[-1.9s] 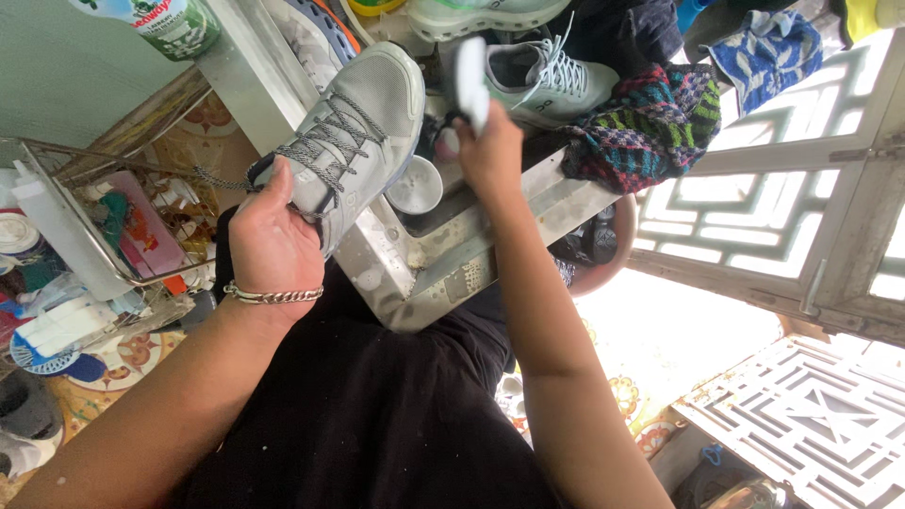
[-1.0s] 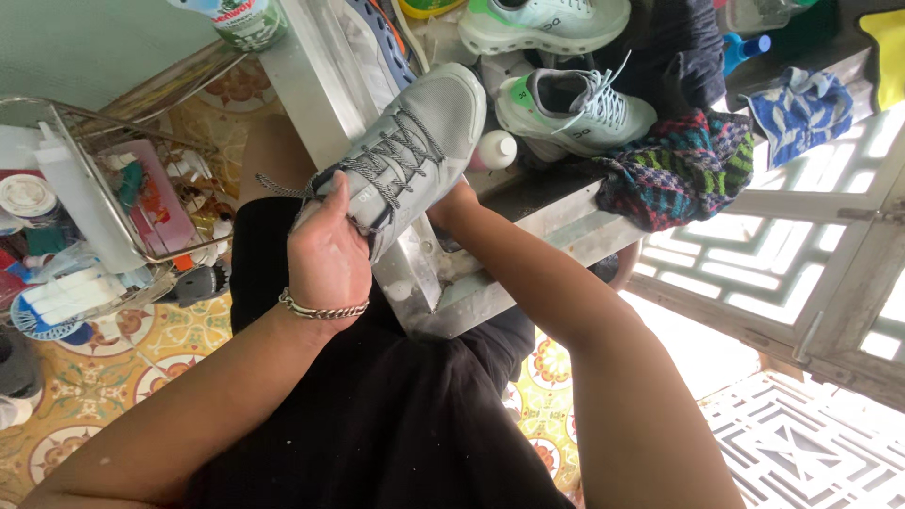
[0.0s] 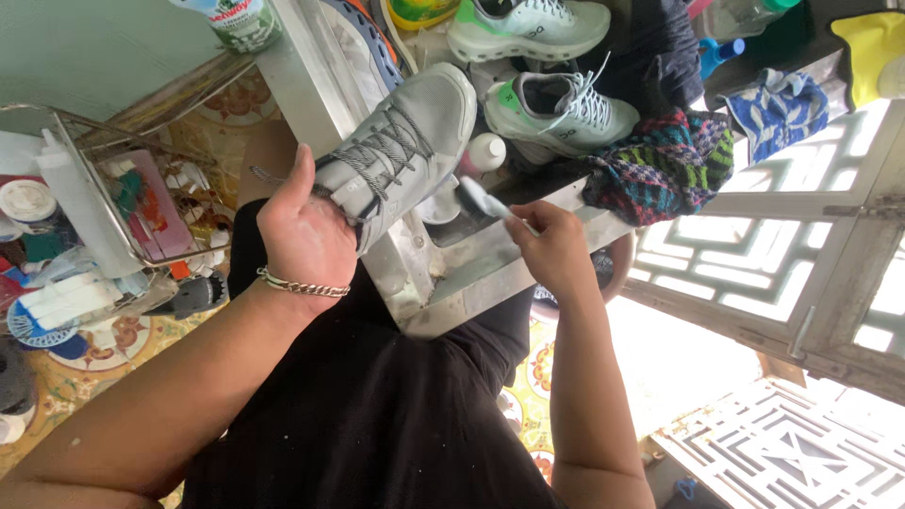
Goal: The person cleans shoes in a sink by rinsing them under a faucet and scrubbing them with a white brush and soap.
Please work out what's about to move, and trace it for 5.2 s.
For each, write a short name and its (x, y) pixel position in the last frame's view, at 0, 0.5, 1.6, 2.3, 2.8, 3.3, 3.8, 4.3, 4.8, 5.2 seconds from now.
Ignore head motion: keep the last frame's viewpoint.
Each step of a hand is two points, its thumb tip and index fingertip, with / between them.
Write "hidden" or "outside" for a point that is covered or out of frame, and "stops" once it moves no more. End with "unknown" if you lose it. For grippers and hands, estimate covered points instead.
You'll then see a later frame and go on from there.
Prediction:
grey sneaker with blue sole: (396, 153) (447, 206) (452, 196) (461, 188) (468, 185) (461, 191) (466, 194) (463, 203) (475, 200) (464, 199)
white scrub brush: (491, 205) (469, 234) (484, 223) (417, 286) (472, 221) (476, 214) (415, 261) (522, 205) (481, 250) (544, 215)
left hand: (299, 151)/(355, 135) (386, 210)/(421, 204) (391, 202)/(446, 201) (392, 187)/(459, 196) (391, 195)/(452, 215) (335, 185)/(444, 217) (332, 185)/(457, 220) (355, 175)/(447, 174) (384, 176)/(459, 174) (348, 175)/(435, 159)
right hand: (517, 218)/(521, 209) (481, 277)/(488, 227) (470, 260)/(483, 238) (454, 282)/(459, 261) (467, 255)/(476, 226) (464, 249)/(474, 224) (449, 267)/(463, 238) (503, 233)/(520, 214) (483, 265)/(501, 245) (509, 241)/(526, 224)

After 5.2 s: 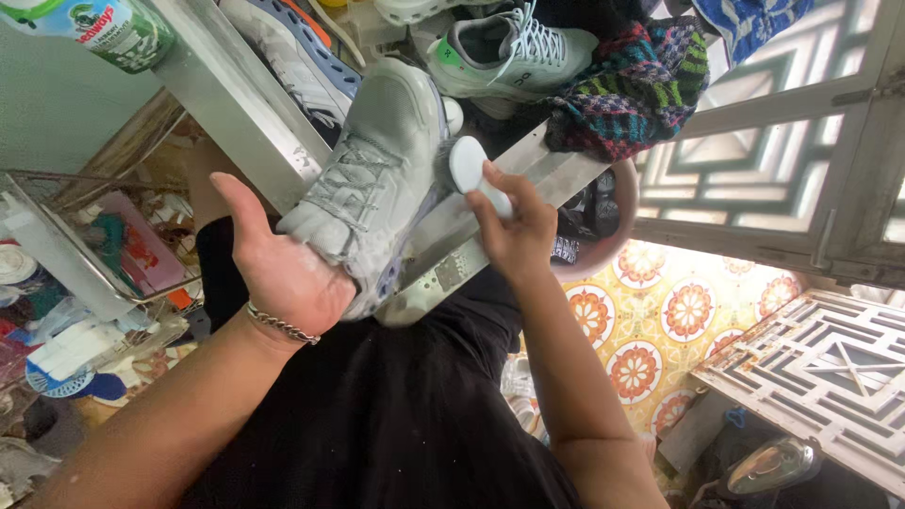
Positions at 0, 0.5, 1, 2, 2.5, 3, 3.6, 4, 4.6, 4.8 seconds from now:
grey sneaker with blue sole: (375, 177) (371, 173) (369, 172) (387, 211) (389, 202) (388, 204) (391, 205) (383, 200) (372, 197) (375, 198)
white scrub brush: (477, 174) (400, 219) (375, 249) (443, 221) (473, 193) (486, 189) (476, 204) (475, 182) (459, 168) (468, 163)
left hand: (224, 180)/(338, 141) (217, 160)/(335, 121) (221, 151)/(368, 134) (321, 216)/(389, 199) (331, 219)/(387, 200) (332, 221)/(390, 201) (324, 220)/(383, 200) (302, 190)/(386, 188) (266, 177)/(380, 172) (268, 174)/(380, 174)
right hand: (447, 210)/(460, 188) (416, 239)/(427, 213) (409, 241)/(418, 210) (451, 238)/(465, 212) (475, 213)/(492, 194) (472, 217)/(487, 193) (468, 224)/(487, 204) (460, 214)/(477, 189) (452, 198)/(470, 177) (451, 198)/(467, 170)

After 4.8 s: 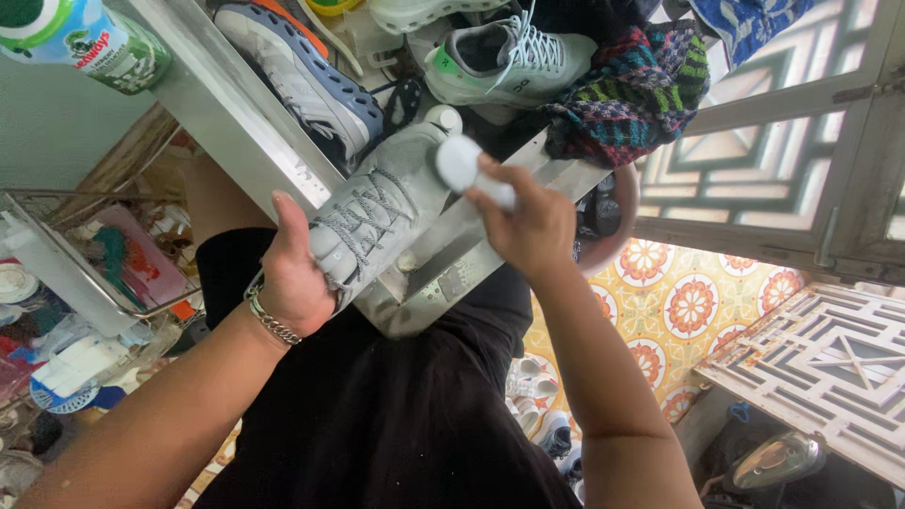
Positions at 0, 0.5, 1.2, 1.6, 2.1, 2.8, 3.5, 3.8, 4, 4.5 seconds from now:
grey sneaker with blue sole: (378, 206) (376, 207) (374, 201) (316, 160) (301, 158) (359, 230) (370, 225) stops
white scrub brush: (470, 170) (433, 212) (463, 174) (467, 129) (477, 151) (491, 182) (484, 192) (480, 196) (512, 192) (464, 227)
left hand: (272, 186)/(383, 182) (286, 188)/(389, 188) (281, 191)/(377, 180) (221, 183)/(309, 142) (232, 202)/(296, 160) (436, 290)/(425, 234) (430, 303)/(418, 254) (420, 307)/(414, 258) (423, 310)/(420, 256) (423, 310)/(437, 245)
right hand: (454, 205)/(469, 176) (452, 217)/(470, 194) (444, 210)/(460, 190) (460, 159)/(473, 135) (399, 190)/(398, 187) (479, 218)/(495, 184) (478, 222)/(492, 197) (474, 226)/(490, 204) (489, 216)/(504, 199) (480, 235)/(499, 215)

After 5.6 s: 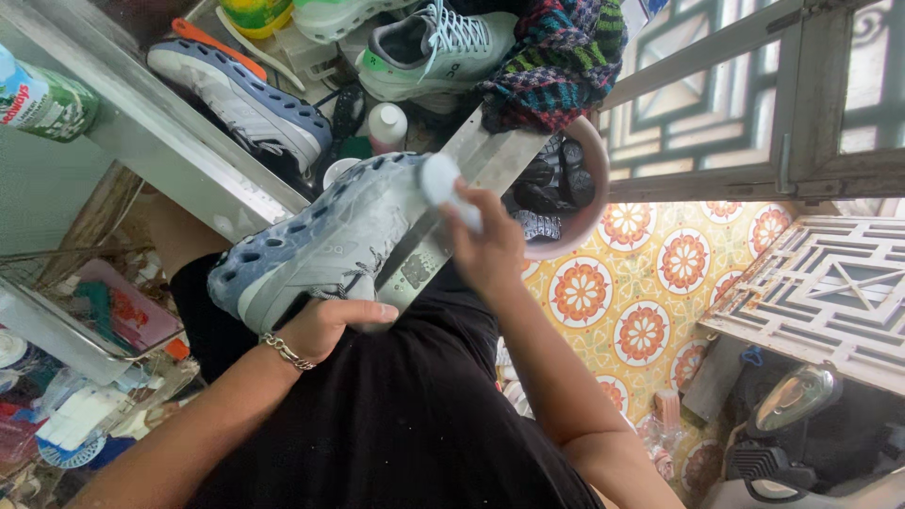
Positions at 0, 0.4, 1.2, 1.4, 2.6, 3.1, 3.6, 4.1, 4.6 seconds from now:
grey sneaker with blue sole: (325, 243) (318, 241) (327, 237) (322, 242) (333, 231) (323, 238) (319, 236) (319, 186) (310, 199)
white scrub brush: (448, 189) (385, 225) (429, 183) (416, 205) (327, 274) (364, 214) (384, 245) (332, 278) (360, 231)
left hand: (385, 314)/(395, 252) (393, 305)/(394, 255) (402, 306)/(391, 245) (396, 308)/(393, 248) (418, 318)/(402, 269) (416, 313)/(395, 246) (380, 318)/(397, 248) (180, 230)/(326, 188) (155, 247)/(302, 184)
right hand: (441, 217)/(454, 201) (412, 230)/(424, 206) (416, 218)/(428, 194) (412, 226)/(421, 202) (353, 274)/(347, 241) (371, 253)/(372, 221) (389, 260)/(394, 231) (364, 280)/(367, 244) (363, 267)/(365, 232)

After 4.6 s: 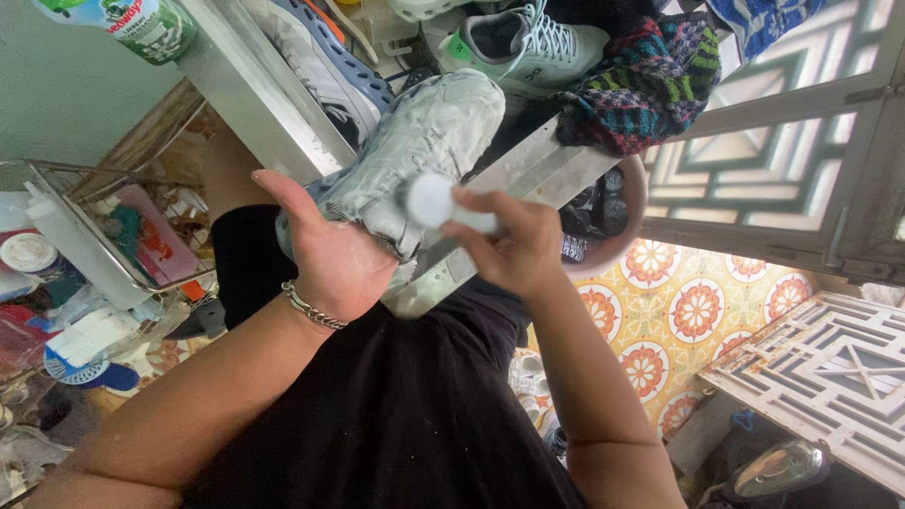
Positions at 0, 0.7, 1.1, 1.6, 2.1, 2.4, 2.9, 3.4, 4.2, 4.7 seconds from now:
grey sneaker with blue sole: (403, 163) (409, 159) (412, 160) (406, 157) (400, 165) (406, 169) (413, 161) (402, 164) (307, 172) (345, 141)
white scrub brush: (443, 205) (406, 236) (408, 242) (385, 251) (441, 193) (422, 180) (392, 225) (473, 182) (403, 166) (441, 170)
left hand: (259, 176)/(392, 147) (250, 174)/(405, 158) (259, 168)/(414, 175) (258, 161)/(409, 153) (243, 165)/(397, 152) (251, 173)/(401, 174) (249, 168)/(407, 157) (232, 160)/(382, 130) (315, 255)/(303, 206) (375, 259)/(347, 202)
right hand: (436, 240)/(448, 206) (437, 238)/(447, 211) (431, 248)/(441, 216) (417, 254)/(423, 221) (428, 232)/(435, 202) (411, 221)/(420, 186) (417, 234)/(424, 198) (450, 218)/(468, 191) (416, 165)/(414, 164) (460, 201)/(460, 158)

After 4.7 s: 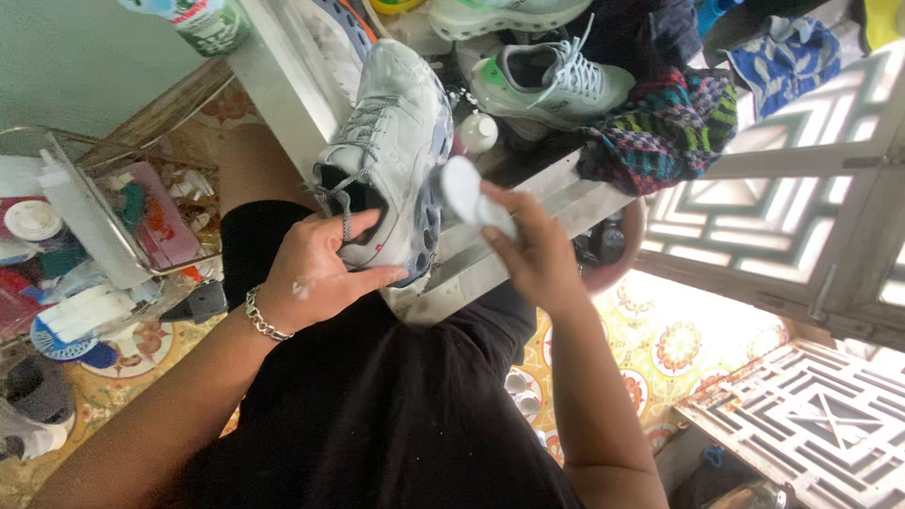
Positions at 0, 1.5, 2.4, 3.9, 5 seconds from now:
grey sneaker with blue sole: (385, 158) (466, 177) (461, 175) (439, 161) (539, 179)
white scrub brush: (472, 197) (491, 238) (522, 245) (515, 262) (611, 239)
left hand: (399, 276)/(378, 217) (457, 278)/(450, 231) (460, 275)/(469, 242) (458, 272)/(456, 267) (552, 246)/(558, 233)
right hand: (487, 228)/(492, 188) (481, 265)/(498, 242) (502, 270)/(519, 252) (508, 276)/(523, 270) (574, 255)/(601, 248)

